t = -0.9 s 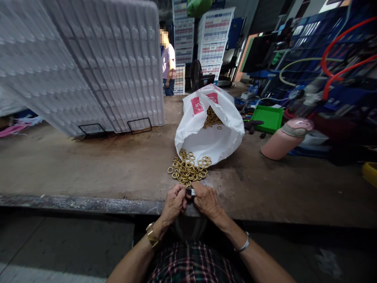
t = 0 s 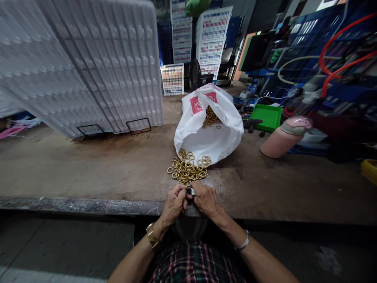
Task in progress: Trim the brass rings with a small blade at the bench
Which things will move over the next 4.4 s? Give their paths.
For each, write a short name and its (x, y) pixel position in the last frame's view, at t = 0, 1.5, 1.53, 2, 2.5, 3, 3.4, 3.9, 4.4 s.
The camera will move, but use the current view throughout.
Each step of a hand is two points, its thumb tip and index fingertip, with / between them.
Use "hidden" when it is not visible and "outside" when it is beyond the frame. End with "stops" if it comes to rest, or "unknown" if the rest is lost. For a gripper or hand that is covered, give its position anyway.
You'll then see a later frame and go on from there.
small trimming blade: (191, 191) (196, 156) (196, 156) (199, 159) (196, 166) (191, 169) (189, 176) (185, 177) (186, 163)
handful of brass rings: hidden (176, 193) (177, 193) (175, 189) (184, 180) (181, 181) (182, 179) (180, 182) (167, 193)
left hand: (188, 188)/(189, 192) (175, 184)/(180, 192) (175, 183)/(179, 193) (179, 176)/(179, 180) (185, 174)/(187, 176) (182, 174)/(182, 179) (180, 174)/(181, 179) (181, 175)/(180, 182) (171, 178)/(173, 182)
right hand: (195, 190)/(192, 189) (197, 158)/(195, 158) (197, 158)/(195, 158) (193, 158)/(192, 159) (186, 169)/(185, 172) (183, 171)/(183, 175) (188, 178)/(183, 177) (191, 179)/(186, 178) (186, 164)/(184, 161)

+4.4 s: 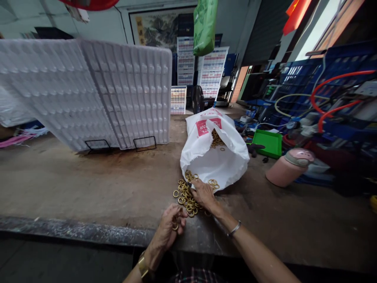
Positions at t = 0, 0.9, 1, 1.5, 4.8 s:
small trimming blade: (193, 186) (198, 193) (198, 195) (196, 197) hidden
handful of brass rings: (176, 223) (185, 208) (185, 208) (189, 209) hidden
left hand: (181, 206)/(181, 209) (188, 196)/(187, 201) (188, 200)/(189, 203) (188, 201)/(188, 207) (178, 207)/(176, 214)
right hand: (193, 188)/(190, 184) (190, 194)/(191, 197) (189, 195)/(188, 196) (188, 196)/(188, 202) unknown

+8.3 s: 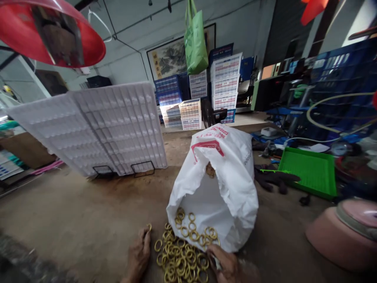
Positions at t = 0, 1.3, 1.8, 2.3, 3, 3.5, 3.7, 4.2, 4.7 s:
small trimming blade: (216, 263) (173, 270) outside (182, 270) outside outside (174, 278) outside outside
handful of brass rings: (148, 230) outside outside outside outside outside outside outside outside
left hand: (147, 234)/(150, 233) (157, 282)/outside outside outside outside outside outside outside outside
right hand: (211, 260)/(205, 258) (163, 263)/(161, 272) outside (176, 270)/(174, 270) (161, 282)/(160, 282) (160, 275)/outside (163, 275)/outside (165, 282)/outside outside

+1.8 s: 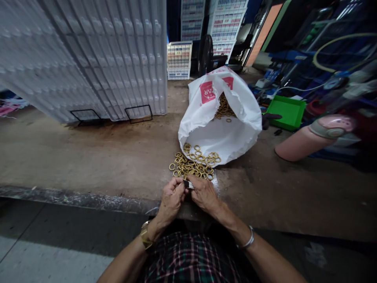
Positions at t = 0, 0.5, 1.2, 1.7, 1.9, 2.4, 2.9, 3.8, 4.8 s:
small trimming blade: (188, 185) (200, 173) (197, 180) (195, 180) (195, 177) (199, 180) (193, 186) (202, 150) (204, 154)
handful of brass rings: (184, 187) (182, 192) (180, 191) (182, 187) (184, 187) (187, 192) (186, 192) (178, 197) (173, 195)
left hand: (186, 181)/(186, 184) (185, 183)/(185, 188) (183, 181)/(183, 182) (185, 182)/(187, 183) (185, 182)/(186, 185) (190, 186)/(187, 188) (189, 185)/(187, 187) (181, 188)/(180, 190) (180, 183)/(179, 188)
right hand: (194, 188)/(187, 186) (195, 173)/(192, 175) (187, 179)/(185, 180) (186, 176)/(189, 185) (186, 177)/(186, 183) (190, 179)/(188, 185) (194, 189)/(188, 187) (203, 154)/(200, 151) (195, 160)/(196, 162)

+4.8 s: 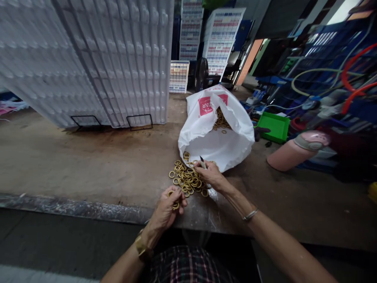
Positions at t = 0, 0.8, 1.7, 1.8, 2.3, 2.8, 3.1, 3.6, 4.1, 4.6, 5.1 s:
small trimming blade: (203, 163) (197, 186) (187, 195) (186, 195) (194, 178) (193, 152) (188, 152) (198, 163) (193, 184) (192, 184) (185, 189)
handful of brass rings: (175, 202) (180, 195) (182, 197) (181, 197) (174, 212) (169, 206) (169, 204) (174, 197) (178, 191) (179, 201) (178, 202)
left hand: (182, 190)/(181, 196) (185, 193)/(184, 193) (185, 191)/(183, 197) (184, 191)/(183, 197) (181, 197)/(181, 206) (174, 193)/(178, 191) (169, 189)/(173, 195) (177, 180)/(179, 184) (182, 185)/(183, 190) stops
right hand: (195, 168)/(196, 170) (188, 184)/(187, 189) (188, 197)/(183, 197) (189, 199)/(183, 196) (199, 182)/(193, 178) (192, 155)/(192, 154) (189, 154)/(188, 153) (193, 162)/(190, 163) (185, 182)/(184, 185) (184, 182)/(184, 188) (189, 194)/(182, 192)

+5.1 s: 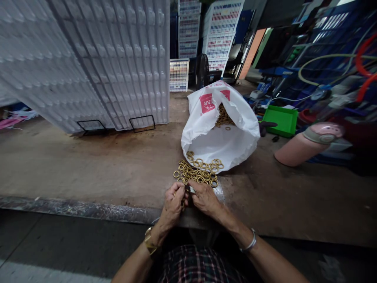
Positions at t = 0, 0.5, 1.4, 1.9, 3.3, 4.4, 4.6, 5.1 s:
small trimming blade: (190, 189) (190, 189) (194, 150) (200, 150) (199, 181) (196, 182) (197, 166) (191, 150)
handful of brass rings: (184, 201) (185, 197) (174, 202) (176, 197) (185, 196) (182, 198) (178, 197) (171, 193)
left hand: (186, 184)/(186, 191) (187, 186)/(186, 193) (176, 187)/(180, 188) (179, 182)/(180, 189) (187, 181)/(188, 187) (188, 188)/(189, 196) (180, 182)/(183, 190) (173, 181)/(176, 183)
right hand: (195, 193)/(187, 191) (195, 193)/(187, 190) (195, 152)/(194, 149) (198, 152)/(197, 152) (194, 181)/(189, 179) (199, 184)/(193, 182) (200, 170)/(195, 167) (192, 152)/(192, 149)

